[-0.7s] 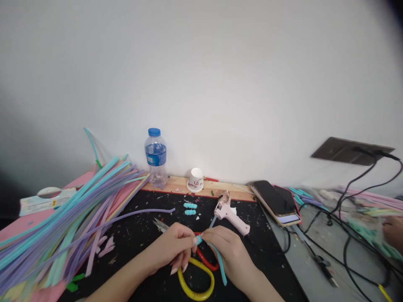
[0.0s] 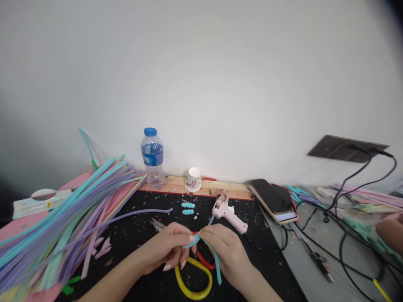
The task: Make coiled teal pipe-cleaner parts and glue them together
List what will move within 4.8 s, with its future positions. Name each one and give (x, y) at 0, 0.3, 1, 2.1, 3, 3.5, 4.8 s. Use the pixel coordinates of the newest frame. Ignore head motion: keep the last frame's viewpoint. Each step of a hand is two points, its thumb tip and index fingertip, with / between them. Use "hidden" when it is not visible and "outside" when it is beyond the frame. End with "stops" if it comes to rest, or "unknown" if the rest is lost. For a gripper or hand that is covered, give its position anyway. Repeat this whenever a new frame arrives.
teal pipe cleaner with coiled end: (196, 239) (201, 236) (206, 232) (202, 231) (202, 237) (189, 207) (174, 196)
scissors with red and yellow handles: (190, 261) (190, 261) (190, 261) (190, 261) (190, 261) (190, 261) (197, 232)
left hand: (197, 238)/(196, 255) (200, 238)/(202, 253) (204, 238)/(210, 242) (204, 239)/(199, 243) (201, 235)/(199, 234) (186, 210)/(184, 208) (173, 197)/(170, 195)
right hand: (208, 243)/(197, 236) (211, 241)/(203, 231) (213, 241)/(209, 244) (207, 229)/(208, 237) (206, 230)/(208, 238) (203, 247)/(202, 229) (209, 249)/(207, 231)

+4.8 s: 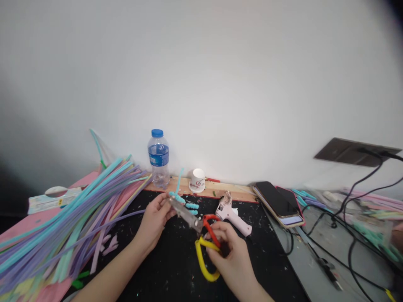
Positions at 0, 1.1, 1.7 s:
teal pipe cleaner with coiled end: (178, 196) (192, 208) (192, 208)
scissors with red and yellow handles: (201, 232) (212, 234) (212, 234)
left hand: (177, 198)/(174, 196) (188, 210)/(190, 208) (189, 210)/(190, 210)
right hand: (213, 250)/(210, 232) (215, 240)/(216, 233) (216, 241)/(217, 239)

